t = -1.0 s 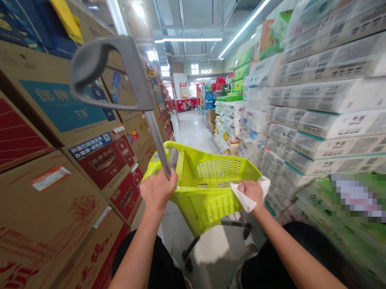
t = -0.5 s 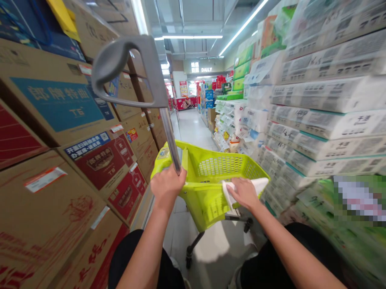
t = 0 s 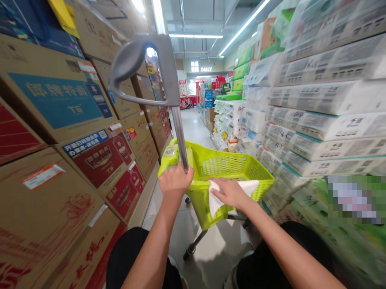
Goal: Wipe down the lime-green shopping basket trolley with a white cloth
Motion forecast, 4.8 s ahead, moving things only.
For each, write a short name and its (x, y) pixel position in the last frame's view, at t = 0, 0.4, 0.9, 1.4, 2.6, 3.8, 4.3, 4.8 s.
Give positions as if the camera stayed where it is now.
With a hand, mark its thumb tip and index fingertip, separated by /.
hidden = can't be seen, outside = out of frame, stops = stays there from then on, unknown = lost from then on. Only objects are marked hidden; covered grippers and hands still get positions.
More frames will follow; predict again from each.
lime-green shopping basket trolley: (217, 181) (217, 183) (221, 185) (224, 185) (206, 180) (213, 176) (212, 179) (207, 185)
white cloth: (228, 196) (226, 201) (229, 204) (228, 205) (248, 194) (214, 195) (225, 200) (225, 205)
left hand: (188, 167)/(181, 171) (183, 168)/(178, 171) (183, 168)/(179, 173) (183, 167)/(178, 172) (173, 163)/(168, 170) (182, 166)/(177, 170) (179, 170)/(174, 175) (168, 170)/(163, 177)
right hand: (213, 190)/(210, 181) (209, 190)/(202, 185) (204, 189)/(201, 187) (210, 187)/(213, 194) (223, 182)/(222, 187) (224, 180)/(225, 185) (222, 181)/(227, 183) (221, 194)/(227, 198)

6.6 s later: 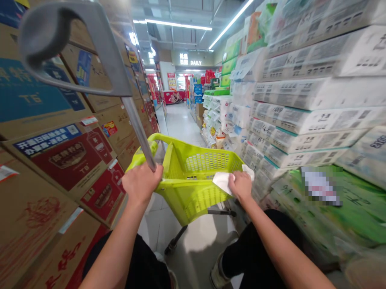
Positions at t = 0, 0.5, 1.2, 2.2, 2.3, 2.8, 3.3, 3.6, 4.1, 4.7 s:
lime-green shopping basket trolley: (193, 177) (190, 171) (195, 169) (191, 175) (190, 174) (187, 172) (195, 168) (185, 175) (190, 172) (192, 175)
white cloth: (230, 180) (196, 186) (199, 183) (235, 184) (231, 178) (214, 186) (191, 182) (222, 187) (196, 186) (218, 182)
left hand: (156, 164)/(149, 171) (154, 161)/(147, 168) (164, 158)/(158, 164) (152, 161)/(148, 167) (155, 160)/(152, 167) (147, 159)/(144, 164) (164, 160)/(161, 164) (147, 161)/(143, 164) (159, 163)/(156, 167) (159, 162)/(156, 166)
right hand: (232, 175)/(233, 179) (194, 180)/(197, 181) (197, 176)/(199, 179) (237, 179)/(237, 183) (230, 176)/(230, 180) (212, 180)/(213, 182) (182, 176)/(182, 177) (221, 183)/(223, 184) (189, 178)/(192, 180) (205, 175)/(208, 176)

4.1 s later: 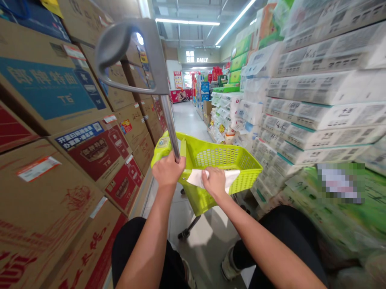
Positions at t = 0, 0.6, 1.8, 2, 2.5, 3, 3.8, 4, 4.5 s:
white cloth: (211, 179) (232, 176) (235, 170) (241, 167) (236, 176) (206, 177) (219, 176) (246, 175) (214, 177)
left hand: (179, 156)/(174, 160) (178, 155)/(174, 159) (173, 152)/(169, 154) (180, 152)/(175, 154) (171, 154)/(167, 157) (179, 153)/(175, 156) (175, 151)/(172, 154) (174, 151)/(171, 153) (170, 150)/(166, 154)
right hand: (205, 171)/(206, 174) (219, 169)/(222, 170) (229, 171)/(232, 161) (225, 165)/(227, 161) (236, 171)/(237, 170) (204, 173)/(205, 172) (217, 170)/(218, 172) (248, 169)/(248, 173) (211, 175)/(213, 175)

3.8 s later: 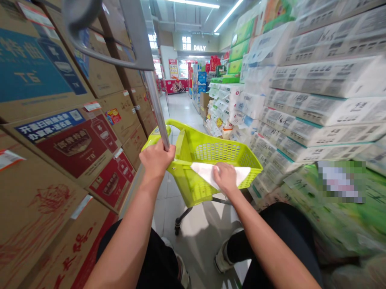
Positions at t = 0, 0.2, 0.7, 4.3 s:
lime-green shopping basket trolley: (204, 159) (202, 163) (202, 161) (205, 168)
white cloth: (217, 174) (245, 173) (212, 175) (214, 213)
left hand: (168, 147)/(164, 150) (167, 147)/(163, 149) (162, 146)/(157, 150) (187, 162)/(184, 152)
right hand: (215, 168)/(215, 171) (247, 167)/(247, 171) (208, 174)/(210, 174) (192, 221)/(196, 221)

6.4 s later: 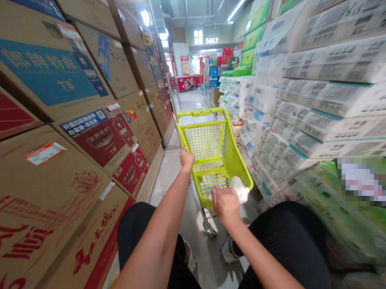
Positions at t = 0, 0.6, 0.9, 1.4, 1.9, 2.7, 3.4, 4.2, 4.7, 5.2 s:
lime-green shopping basket trolley: (211, 159) (216, 160) (214, 159) (211, 161) (204, 161) (203, 164) (200, 166) (201, 170) (204, 171) (204, 170)
white cloth: (238, 190) (243, 189) (231, 194) (223, 199) (232, 193) (224, 201) (217, 202) (220, 166) (218, 173) (222, 172)
left hand: (194, 155)/(191, 146) (196, 154)/(195, 145) (194, 153)/(194, 144) (190, 156)/(191, 146) (186, 156)/(183, 148) (180, 158)/(180, 148) (176, 159)/(178, 148) (177, 160)/(179, 148) (178, 161)/(180, 151) (223, 160)/(225, 143)
right hand: (215, 190)/(215, 196) (226, 189)/(226, 198) (214, 194)/(215, 200) (190, 198)/(194, 196) (204, 192)/(211, 201) (197, 199)/(203, 207) (200, 212)/(207, 212) (224, 159)/(235, 146) (228, 162)/(232, 167) (228, 143)/(222, 145)

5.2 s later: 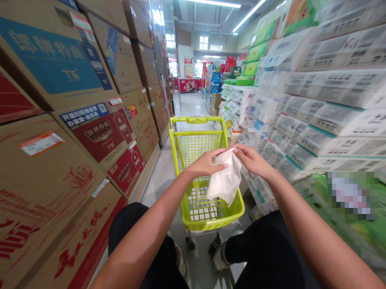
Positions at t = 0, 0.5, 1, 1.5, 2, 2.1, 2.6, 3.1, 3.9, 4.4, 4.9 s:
lime-green shopping basket trolley: (204, 175) (204, 175) (204, 175) (209, 165) (207, 168) (207, 168) (206, 169) (208, 170) (210, 171) (207, 169) (210, 171)
white cloth: (225, 177) (241, 167) (239, 167) (230, 166) (226, 151) (224, 145) (230, 165) (230, 156) (231, 162) (226, 142) (234, 163)
left hand: (227, 166)/(229, 149) (230, 155)/(233, 160) (225, 143)/(229, 141) (199, 156)/(187, 143) (188, 165)/(178, 151) (187, 165)/(178, 151) (187, 164)/(180, 152) stops
right hand: (234, 151)/(226, 151) (261, 137)/(252, 137) (252, 134)/(253, 136) (228, 166)/(228, 164) (227, 148)/(229, 148) (227, 140)/(230, 141) (230, 164)/(230, 161) (231, 157)/(237, 146) (234, 163)/(237, 149) (228, 142)/(235, 131) (237, 168)/(238, 156)

